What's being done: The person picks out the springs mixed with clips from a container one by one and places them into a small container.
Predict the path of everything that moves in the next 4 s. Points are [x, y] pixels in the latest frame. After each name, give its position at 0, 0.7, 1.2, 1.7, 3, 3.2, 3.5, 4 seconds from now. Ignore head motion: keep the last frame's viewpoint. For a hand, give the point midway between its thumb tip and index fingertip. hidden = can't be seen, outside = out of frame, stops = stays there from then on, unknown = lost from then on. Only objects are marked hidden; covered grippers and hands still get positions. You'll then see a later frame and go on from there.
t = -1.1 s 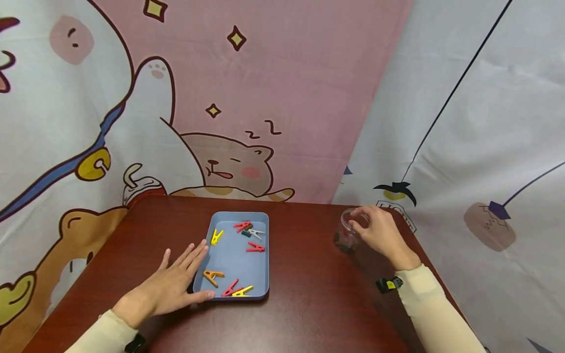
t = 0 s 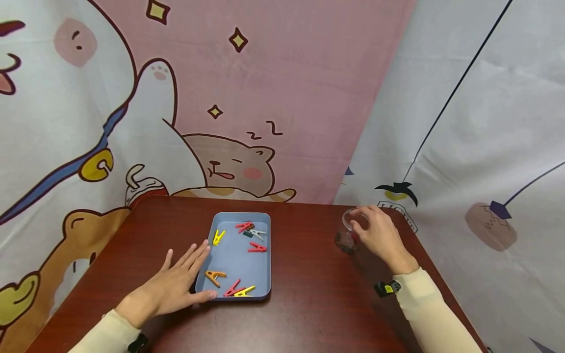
right hand: [358, 219] [336, 219] [318, 221] [301, 218] [257, 220] [255, 221] [255, 225] [255, 228]

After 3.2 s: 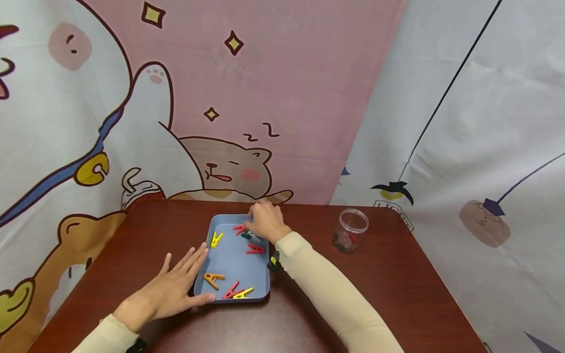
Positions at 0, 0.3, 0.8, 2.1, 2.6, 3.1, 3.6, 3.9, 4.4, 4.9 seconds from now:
brown spring: hidden hidden hidden hidden hidden [255, 225] [255, 225] [257, 224] [261, 225] [271, 225]
right hand: [252, 222] [253, 226] [252, 230] [259, 229] [262, 229] [263, 229] [263, 227] [263, 227] [265, 229] [275, 229]

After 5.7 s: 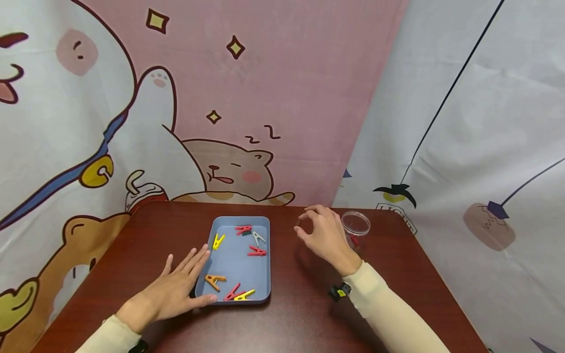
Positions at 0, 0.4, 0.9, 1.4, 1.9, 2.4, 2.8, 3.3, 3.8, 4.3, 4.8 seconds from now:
brown spring: [298, 223] [315, 219] [337, 216] [348, 215] hidden hidden hidden hidden hidden hidden hidden
right hand: [304, 225] [321, 221] [343, 218] [356, 218] [359, 220] [359, 220] [359, 219] [357, 218] [348, 216] [328, 219] [303, 225]

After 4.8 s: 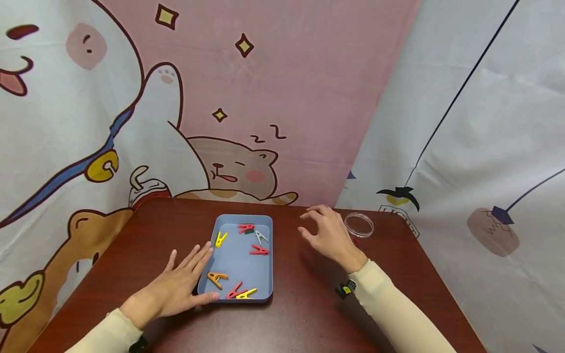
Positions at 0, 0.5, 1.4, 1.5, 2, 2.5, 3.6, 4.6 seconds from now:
right hand: [306, 225] [287, 229] [262, 226] [260, 226] [253, 225] [254, 231] [257, 235] [259, 231]

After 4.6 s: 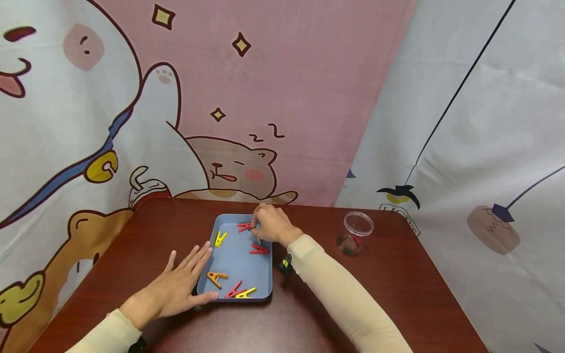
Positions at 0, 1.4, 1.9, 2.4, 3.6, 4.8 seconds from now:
dark green spring: [253, 227] [266, 229] [281, 230] [296, 230] [336, 220] [357, 223]
right hand: [258, 231] [273, 232] [287, 234] [303, 233] [343, 224] [363, 225]

